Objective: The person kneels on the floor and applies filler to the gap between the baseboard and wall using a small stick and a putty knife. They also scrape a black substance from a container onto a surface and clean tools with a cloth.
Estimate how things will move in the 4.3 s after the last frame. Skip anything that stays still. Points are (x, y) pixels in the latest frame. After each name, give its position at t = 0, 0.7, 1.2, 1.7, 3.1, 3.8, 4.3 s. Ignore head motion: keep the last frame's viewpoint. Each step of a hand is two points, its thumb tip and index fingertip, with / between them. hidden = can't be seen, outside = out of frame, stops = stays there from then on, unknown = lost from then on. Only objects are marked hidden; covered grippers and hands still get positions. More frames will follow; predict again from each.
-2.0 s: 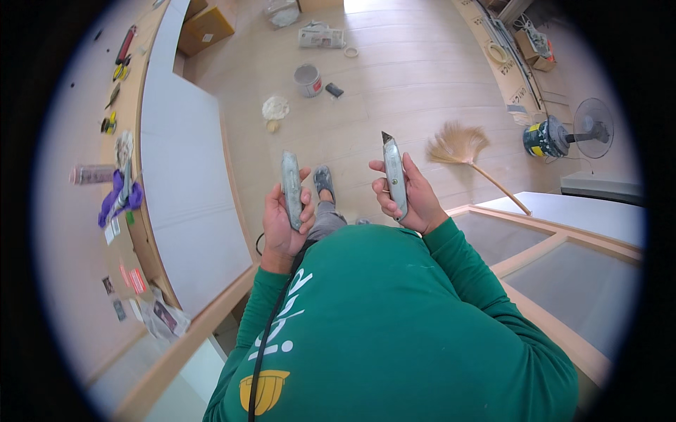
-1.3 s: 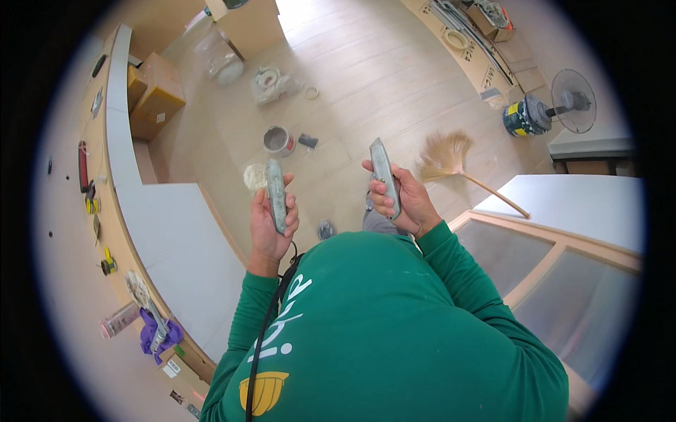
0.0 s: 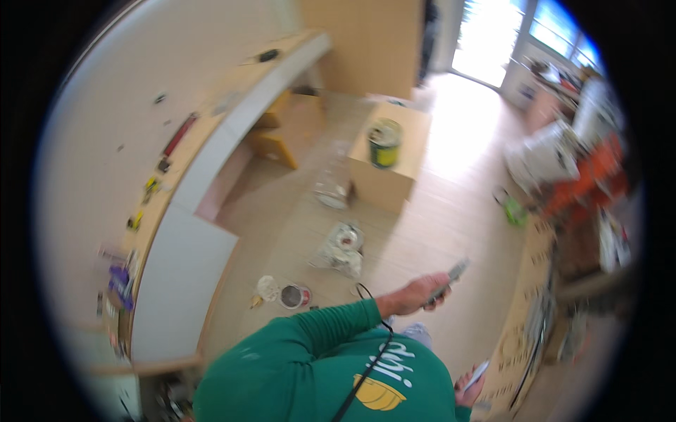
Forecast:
worn gray utility knife, no blade showing: (448, 281) (413, 203) (463, 118) (461, 74) (337, 41) (297, 41) (295, 43)
silver utility knife with exposed blade: (476, 376) (515, 211) (536, 165) (505, 86) (351, 30) (300, 40) (298, 40)
left hand: (444, 280)/(455, 285) (412, 201)/(417, 202) (465, 120)/(466, 123) (460, 71)/(461, 74) (339, 39)/(338, 42) (294, 39)/(290, 41) (269, 49)/(267, 52)
right hand: (485, 372)/(476, 367) (519, 206)/(509, 212) (538, 159)/(530, 161) (507, 81)/(500, 86) (348, 27)/(349, 34) (301, 40)/(301, 43) (298, 40)/(299, 43)

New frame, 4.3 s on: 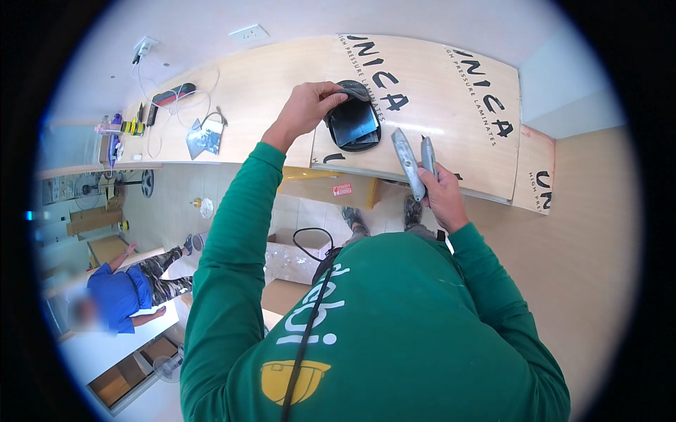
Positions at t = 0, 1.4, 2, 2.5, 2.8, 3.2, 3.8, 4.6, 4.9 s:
silver utility knife with exposed blade: (429, 161) (394, 111) (394, 78) (366, 75) (357, 88) (384, 89) (417, 101) (418, 104) (414, 100)
paint-spattered black zip pouch: (352, 116) (353, 116) (353, 117) (347, 124) (345, 125) (360, 119) (389, 121) (385, 126) (380, 122)
left hand: (342, 98)/(342, 96) (337, 104)/(345, 91) (334, 112)/(337, 112) (324, 128)/(337, 131) (346, 127)/(332, 128) (341, 122)/(338, 122) (354, 120)/(367, 120) (373, 145)/(363, 137) (362, 132)/(358, 128)
right hand: (422, 170)/(415, 172) (378, 125)/(389, 122) (378, 95)/(389, 93) (354, 96)/(362, 90) (348, 110)/(357, 101) (378, 106)/(387, 94) (403, 119)/(418, 95) stops

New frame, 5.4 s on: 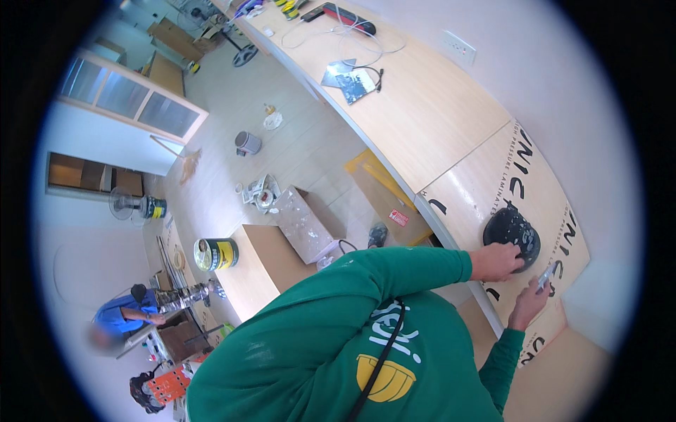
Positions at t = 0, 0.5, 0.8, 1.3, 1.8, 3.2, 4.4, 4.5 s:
silver utility knife with exposed blade: (545, 277) (387, 186) (274, 176) (318, 98) (386, 130) (430, 267) (514, 351) (514, 351)
flat metal scraper plates: (348, 80) (348, 80) (348, 80) (348, 80) (353, 79) (399, 216) (521, 322) (520, 324)
left hand: (509, 277)/(518, 264) (358, 179)/(377, 172) (265, 176)/(282, 168) (262, 127)/(273, 127) (347, 83)/(330, 76) (390, 197)/(390, 207) (524, 273)/(521, 257) (524, 267)/(521, 251)
right hand: (537, 277)/(540, 274) (400, 173)/(373, 186) (278, 162)/(264, 179) (305, 103)/(320, 104) (374, 130)/(391, 129) (417, 254)/(418, 260) (512, 339)/(504, 341) (512, 340)/(505, 342)

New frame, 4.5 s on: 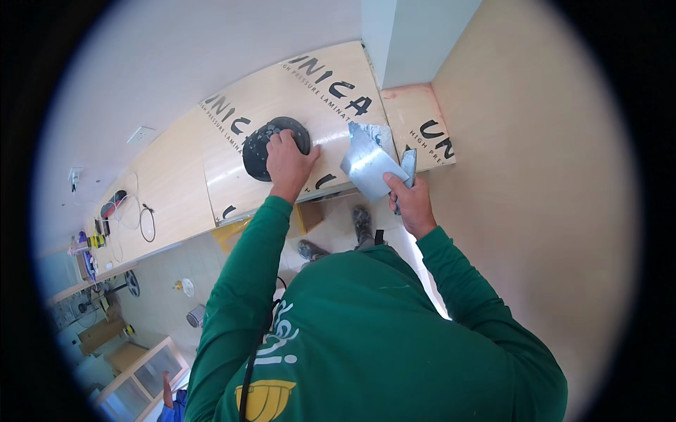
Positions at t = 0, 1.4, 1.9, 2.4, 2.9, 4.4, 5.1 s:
silver utility knife with exposed blade: (407, 174) (307, 141) (357, 158) (333, 168) (322, 107) (324, 146) (223, 263)
paint-spattered black zip pouch: (275, 148) (283, 161) (289, 163) (286, 163) (285, 164) (266, 143) (219, 206)
flat metal scraper plates: (372, 160) (376, 146) stops
left hand: (311, 140)/(295, 140) (297, 163)/(293, 150) (304, 200)/(288, 204) (293, 197)/(293, 201) (304, 193)/(297, 168) (274, 115)/(276, 110) (221, 299)/(221, 292)
right hand: (386, 175)/(389, 184) (296, 149)/(300, 159) (342, 161)/(350, 165) (323, 173)/(330, 171) (315, 121)/(314, 110) (320, 146)/(323, 139) (212, 256)/(227, 264)

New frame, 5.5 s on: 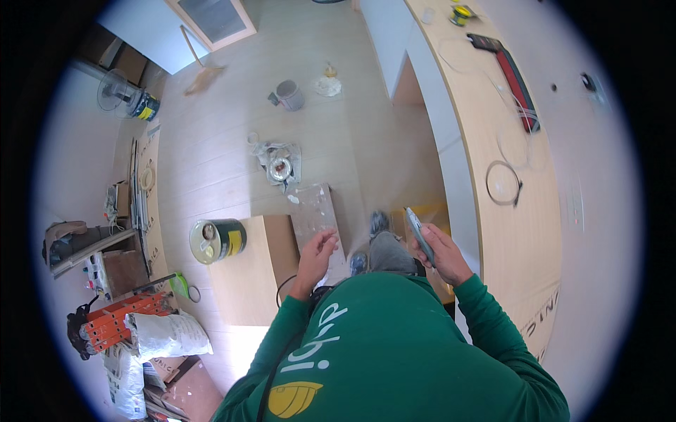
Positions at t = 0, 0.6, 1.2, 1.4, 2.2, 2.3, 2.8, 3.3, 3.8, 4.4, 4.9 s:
silver utility knife with exposed blade: (419, 235) (379, 42) outside (327, 2) outside outside outside (329, 80) (325, 113) stops
left hand: (334, 240)/(336, 233) (303, 97)/(304, 99) (269, 28)/(271, 32) (286, 41)/(289, 47) outside outside outside (329, 26)/(332, 27) (347, 58)/(353, 61) (358, 88)/(366, 93) (359, 88)/(367, 93)
right hand: (427, 227)/(414, 234) (383, 31)/(373, 47) outside (324, 3)/(330, 6) outside outside outside/(286, 2) (329, 76)/(329, 82) (323, 110)/(321, 115) (321, 106)/(321, 112) (387, 113)/(394, 114)

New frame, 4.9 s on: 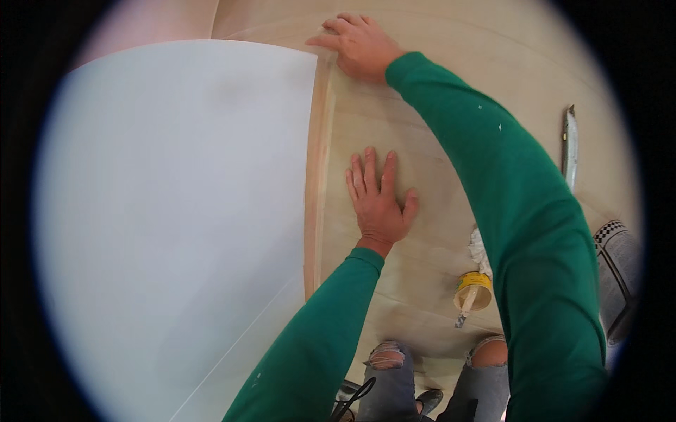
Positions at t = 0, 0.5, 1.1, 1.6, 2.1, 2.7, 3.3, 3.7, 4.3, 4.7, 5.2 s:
strip of beige masking tape: (322, 185) (324, 183) (325, 199) (322, 241) (324, 291) (321, 299) (357, 334) (419, 367) (370, 387) (368, 396) (381, 405)
right hand: (342, 52)/(319, 41) (339, 68)/(339, 64) (391, 125)/(394, 121) (441, 202)/(445, 199) (456, 308)/(458, 305) (482, 374)/(485, 373) (506, 370)/(508, 363) (397, 376)/(402, 362) (396, 406)/(405, 401) outside/(375, 418) outside/(389, 419)

